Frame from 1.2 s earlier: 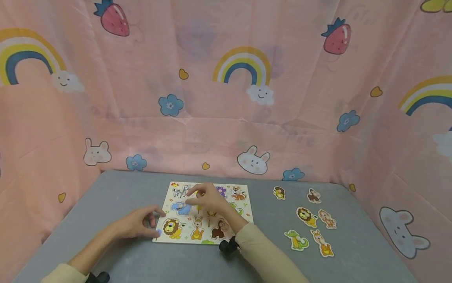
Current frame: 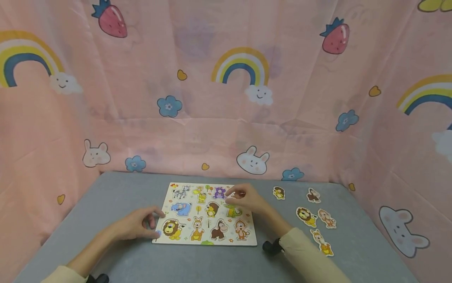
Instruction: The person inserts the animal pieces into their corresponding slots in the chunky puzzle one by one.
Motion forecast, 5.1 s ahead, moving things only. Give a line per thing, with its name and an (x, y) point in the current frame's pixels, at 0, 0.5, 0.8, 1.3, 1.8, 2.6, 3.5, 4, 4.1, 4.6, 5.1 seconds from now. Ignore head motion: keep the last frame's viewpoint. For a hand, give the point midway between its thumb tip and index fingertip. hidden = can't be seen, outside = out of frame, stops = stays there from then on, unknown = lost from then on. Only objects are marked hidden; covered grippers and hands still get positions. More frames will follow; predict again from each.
right hand: (232, 198) (253, 194) (266, 194) (278, 196) (284, 193) stops

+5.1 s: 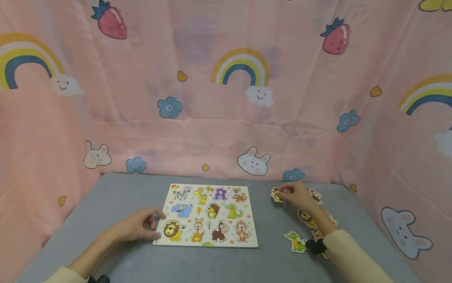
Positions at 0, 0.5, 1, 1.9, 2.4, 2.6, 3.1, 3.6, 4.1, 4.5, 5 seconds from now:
brown and yellow hedgehog puzzle piece: (278, 195) (270, 196) (258, 200) (239, 203) (226, 205) (222, 204) (214, 206) (212, 208) stops
right hand: (282, 192) (275, 195) (262, 198) (243, 201) (231, 201) (228, 202) (219, 203) (217, 205) (217, 207) stops

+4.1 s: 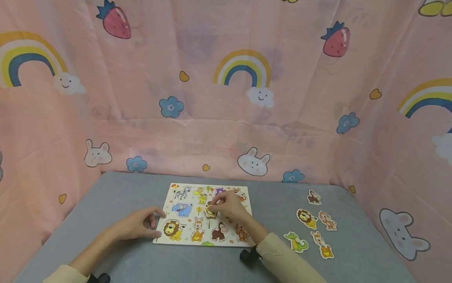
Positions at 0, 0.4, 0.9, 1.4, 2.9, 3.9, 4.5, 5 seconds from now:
right hand: (217, 206) (218, 207) (219, 208) (218, 208) (217, 205) (238, 199) (262, 200) (274, 207)

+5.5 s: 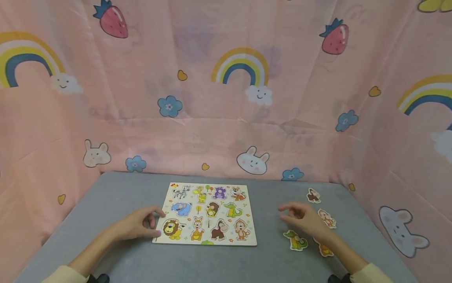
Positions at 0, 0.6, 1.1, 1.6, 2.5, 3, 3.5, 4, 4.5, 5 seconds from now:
green crocodile puzzle piece: (295, 241) (295, 241) (295, 241) (295, 241) (295, 241) (293, 239) (284, 228) (274, 221) (266, 218) (258, 215)
right hand: (286, 212) (295, 225) (302, 233) (303, 237) (300, 238) (298, 235) (290, 226) (280, 219) (272, 216) (263, 213)

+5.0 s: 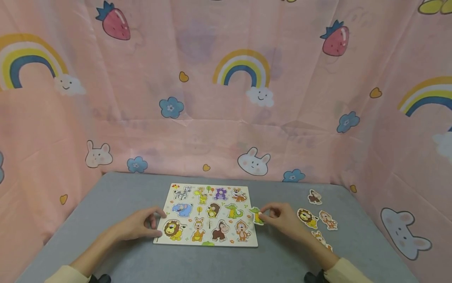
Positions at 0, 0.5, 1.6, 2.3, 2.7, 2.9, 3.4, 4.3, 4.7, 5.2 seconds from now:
green crocodile puzzle piece: (259, 216) (250, 213) (240, 204) (233, 207) (232, 208) stops
right hand: (264, 214) (256, 211) (246, 203) (239, 205) (240, 207) stops

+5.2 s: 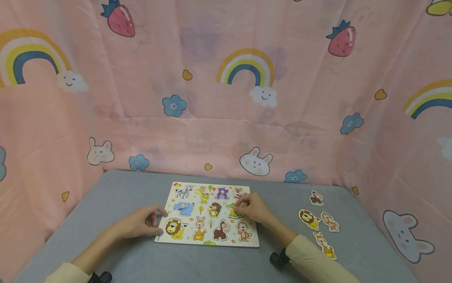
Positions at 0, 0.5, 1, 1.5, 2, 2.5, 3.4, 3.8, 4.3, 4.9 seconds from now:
right hand: (240, 208) (241, 209) (241, 209) (241, 210) (241, 209) (240, 209) (241, 210) (245, 206) (260, 201) (284, 201)

